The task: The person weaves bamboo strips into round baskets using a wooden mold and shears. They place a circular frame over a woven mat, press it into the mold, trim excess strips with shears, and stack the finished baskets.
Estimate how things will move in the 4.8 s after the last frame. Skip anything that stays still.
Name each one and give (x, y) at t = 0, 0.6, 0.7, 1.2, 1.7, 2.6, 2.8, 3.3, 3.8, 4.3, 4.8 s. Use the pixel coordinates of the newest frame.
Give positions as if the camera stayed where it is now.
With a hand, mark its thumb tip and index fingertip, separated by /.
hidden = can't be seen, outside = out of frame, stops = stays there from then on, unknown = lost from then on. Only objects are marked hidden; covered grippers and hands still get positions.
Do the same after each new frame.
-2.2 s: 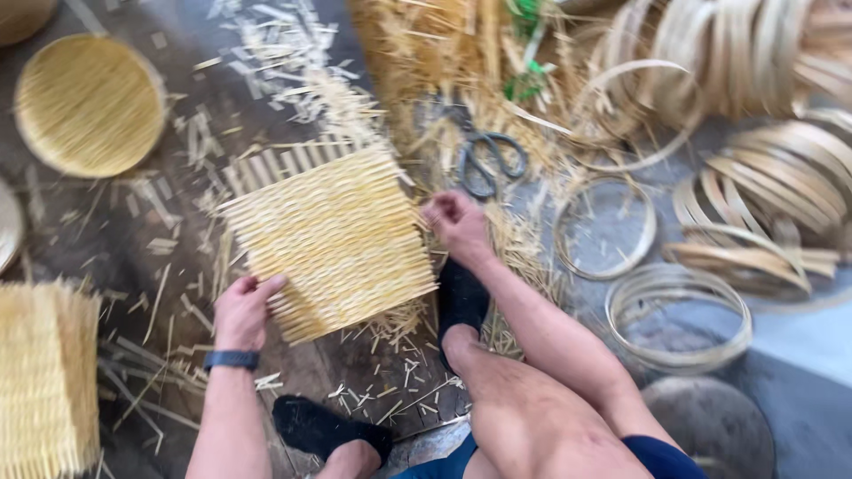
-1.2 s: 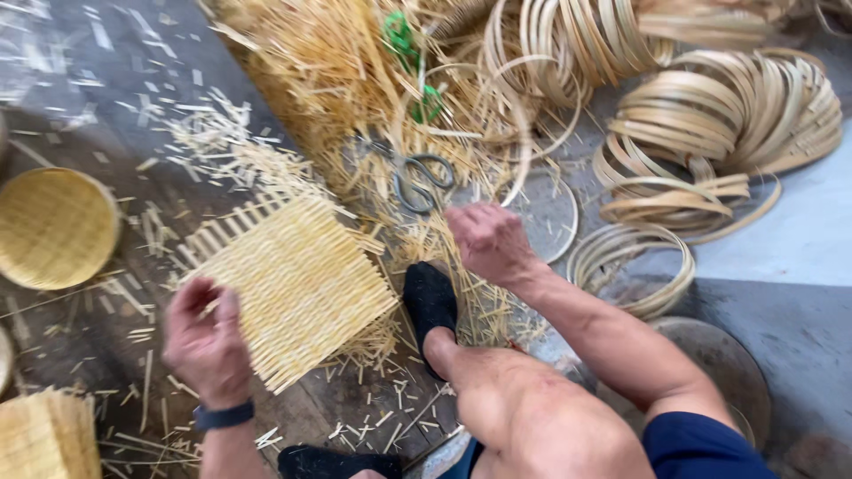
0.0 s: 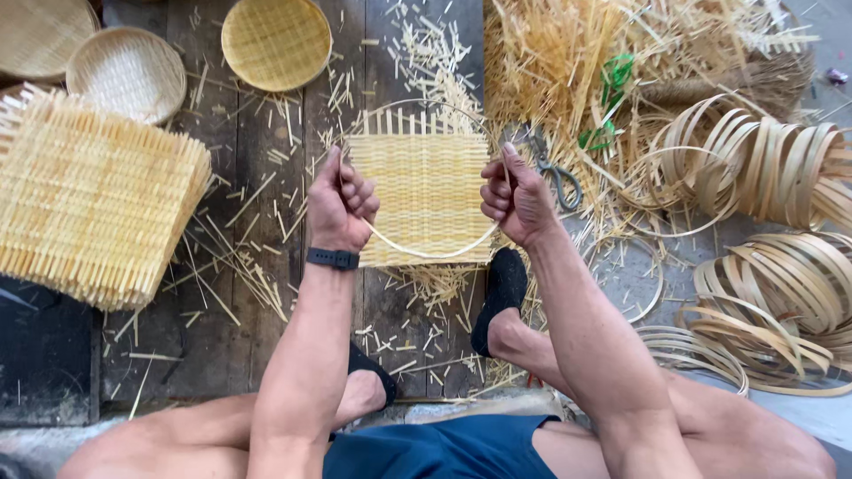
woven bamboo mat: (421, 194) (421, 194) (421, 194) (421, 194) (421, 194) (440, 152) (441, 155) (425, 181) (422, 195) (426, 191) (414, 186)
bamboo hoop: (426, 178) (421, 190) (422, 185) (422, 191) (419, 191) (432, 151) (432, 155) (424, 155) (425, 176) (435, 193) (421, 168)
left hand: (329, 145)/(345, 172) (365, 198)/(359, 181) (365, 199)/(359, 182) (365, 202)/(357, 189) (363, 206)/(355, 196) (419, 123)/(420, 121) (418, 124)/(418, 123) (417, 128)/(414, 136) (415, 132)/(409, 143) (405, 233)/(417, 223) (435, 204)/(372, 167)
right hand: (512, 145)/(492, 176) (477, 188)/(482, 180) (479, 187)/(483, 178) (475, 187)/(481, 181) (472, 189)/(479, 182) (398, 242)/(396, 190) (401, 228)/(395, 188) (431, 135)/(430, 127) (470, 122)/(462, 135) (567, 199)/(569, 198) (537, 220)/(559, 199)

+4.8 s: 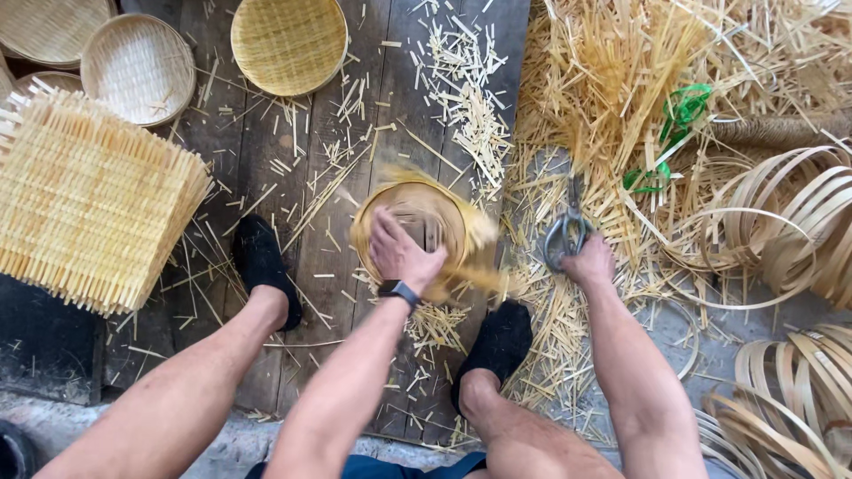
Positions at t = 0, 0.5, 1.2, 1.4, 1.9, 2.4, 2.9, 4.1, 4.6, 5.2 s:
woven bamboo mat: (415, 233) (433, 250) (451, 263) (448, 262) (445, 258) (448, 259) (443, 253) stops
bamboo hoop: (411, 233) (426, 243) (448, 255) (447, 255) (449, 252) (449, 254) (448, 255) (441, 254) stops
round wooden mold: (415, 230) (433, 242) (451, 256) (450, 260) (450, 256) (446, 257) (449, 258) (443, 260) stops
gray metal shears: (570, 229) (570, 286) (525, 250) (527, 248) (529, 248) (522, 232) (524, 242) (523, 239) (513, 237) (526, 251)
left hand: (440, 248)/(375, 206) (455, 262)/(416, 200) (473, 276)/(449, 211) (464, 290)/(463, 223) (481, 279)/(437, 207) (464, 251)/(421, 177) (457, 277)/(440, 228) (454, 293)/(442, 218) (473, 277)/(445, 241) (439, 287)/(466, 226)
right hand: (561, 264)/(591, 242) (548, 298)/(560, 301) (534, 266)/(557, 254) (542, 253)/(561, 254) (548, 253)/(560, 254) (524, 252)/(550, 233) (529, 258)/(555, 242) (541, 243)/(553, 245) (525, 256)/(547, 241) (531, 243)/(552, 245)

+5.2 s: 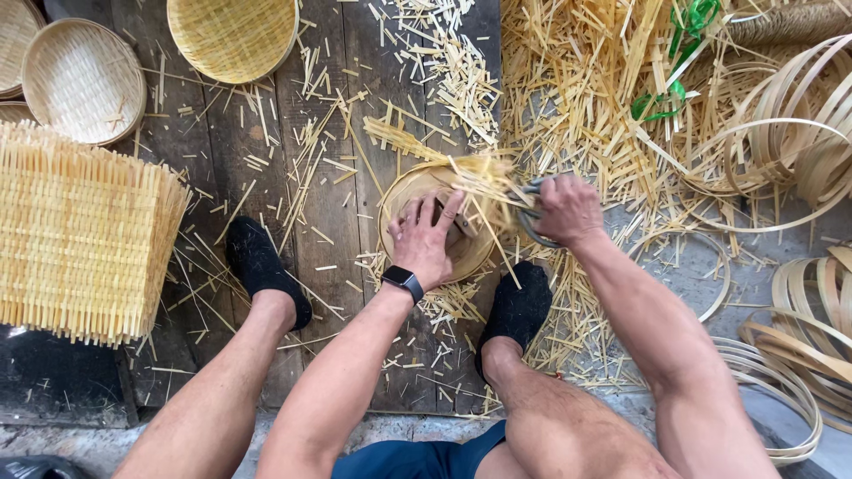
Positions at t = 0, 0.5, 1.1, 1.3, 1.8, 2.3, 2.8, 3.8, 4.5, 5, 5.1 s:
woven bamboo mat: (439, 221) (439, 226) (444, 227) (450, 228) (448, 232) (456, 231) (460, 211) (464, 192) (446, 197) (414, 196) (411, 174)
bamboo hoop: (438, 222) (439, 226) (444, 227) (450, 228) (448, 232) (456, 231) (460, 211) (464, 192) (446, 197) (417, 197) (411, 174)
round wooden mold: (441, 225) (443, 229) (448, 230) (447, 233) (448, 237) (456, 232) (459, 206) (469, 190) (526, 235) (619, 208) (618, 202)
gray metal shears: (530, 208) (520, 197) (595, 169) (614, 185) (661, 197) stops
left hand: (442, 260)/(461, 192) (447, 267)/(469, 198) (469, 251)/(475, 201) (453, 176)/(441, 159) (462, 178)/(451, 176) (407, 204)/(402, 195) (427, 203)/(426, 199) (433, 205)/(430, 192) (394, 155)/(400, 179) (479, 214)/(467, 180) (462, 211)/(462, 188)
right hand: (535, 199)/(557, 197) (543, 205)/(559, 192) (591, 191)/(614, 194) (597, 212)/(627, 189) (495, 220)/(501, 222) (506, 231)/(515, 236) (511, 227)/(507, 229) (510, 212)/(548, 181) (538, 244)/(533, 183) (582, 206)/(648, 171) (581, 207)/(646, 173)

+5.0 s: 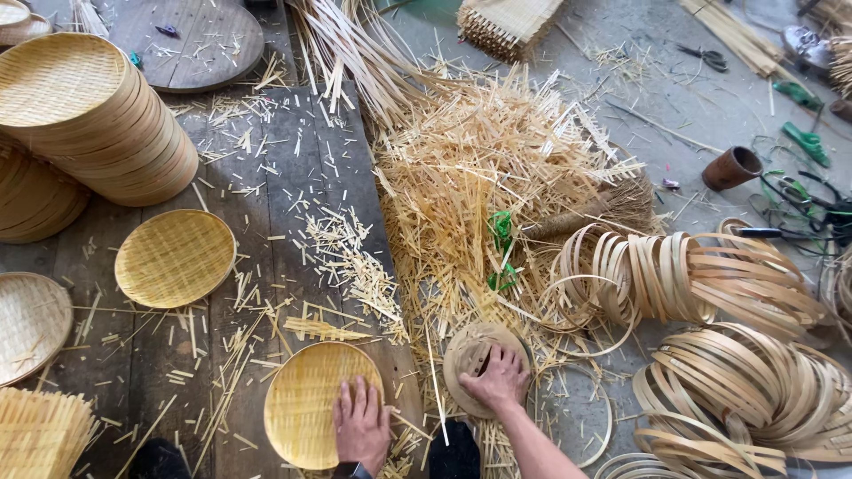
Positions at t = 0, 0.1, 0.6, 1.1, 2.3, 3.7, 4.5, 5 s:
woven bamboo mat: (321, 403) (316, 385) (164, 243) (153, 259) (178, 243) stops
bamboo hoop: (324, 403) (316, 385) (164, 243) (153, 259) (178, 243) stops
round wooden mold: (485, 367) (483, 363) (482, 364) (485, 370) (358, 387) hidden hidden hidden
bamboo hoop: (570, 415) (570, 415) (570, 415) (570, 415) (570, 415) (570, 415) (581, 401) (575, 301)
left hand: (384, 408)/(368, 379) (369, 411)/(365, 389) (204, 312)/(215, 291) (184, 307)/(191, 292) (208, 392)/(189, 366) (299, 387)/(283, 381) (266, 392)/(222, 396) (311, 360)/(295, 349)
right hand: (463, 376)/(497, 337) (464, 377)/(497, 339) (466, 377)/(501, 343) (474, 388)/(509, 347) (405, 387)/(401, 390) (404, 362)/(407, 351) (544, 431)/(556, 419) (605, 324)/(594, 320)

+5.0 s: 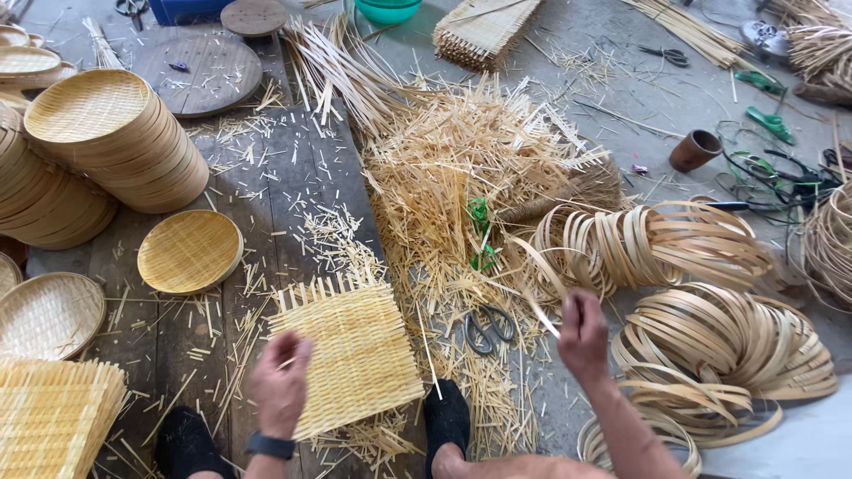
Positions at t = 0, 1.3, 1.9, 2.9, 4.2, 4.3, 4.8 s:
bamboo hoop: (539, 286) (354, 374) (363, 326) (344, 322) (349, 362) (351, 363) (355, 366)
left hand: (307, 346)/(294, 339) (278, 316)/(305, 322) (275, 296)/(304, 312) (271, 321)/(284, 343) (306, 379)/(292, 377) (307, 381)/(296, 377) (307, 386)/(299, 384)
right hand: (567, 305)/(559, 304) (413, 280)/(401, 307) (433, 247)/(430, 273) (416, 257)/(414, 282) (403, 332)/(402, 330) (403, 335)/(404, 333) (407, 342)/(405, 337)

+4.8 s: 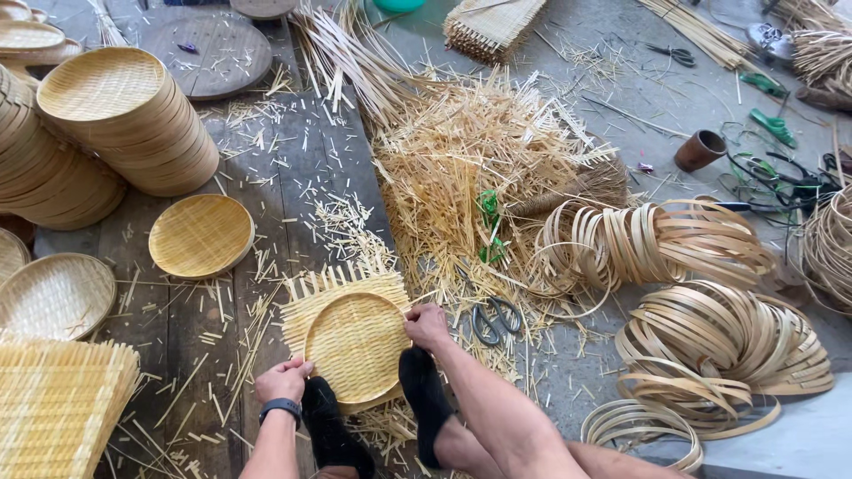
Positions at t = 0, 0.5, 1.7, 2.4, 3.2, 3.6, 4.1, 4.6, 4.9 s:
woven bamboo mat: (351, 338) (351, 338) (365, 330) (368, 331) (379, 333) (381, 332) (377, 359) stops
bamboo hoop: (358, 347) (356, 348) (370, 348) (372, 344) (378, 351) (383, 349) (376, 355) stops
left hand: (308, 366)/(299, 364) (306, 367)/(301, 363) (351, 300)/(348, 292) (353, 297)/(351, 289) (353, 297)/(347, 296) (356, 298)/(353, 297) (354, 299)/(352, 306) (352, 300)/(343, 322) (349, 301)/(343, 322)
right hand: (408, 324)/(407, 319) (408, 328)/(407, 322) (355, 410)/(344, 355) (386, 387)/(393, 378) (369, 389)/(361, 360) (362, 391)/(360, 363) (370, 299)/(375, 299) (380, 297)/(390, 314) (385, 296)/(387, 319)

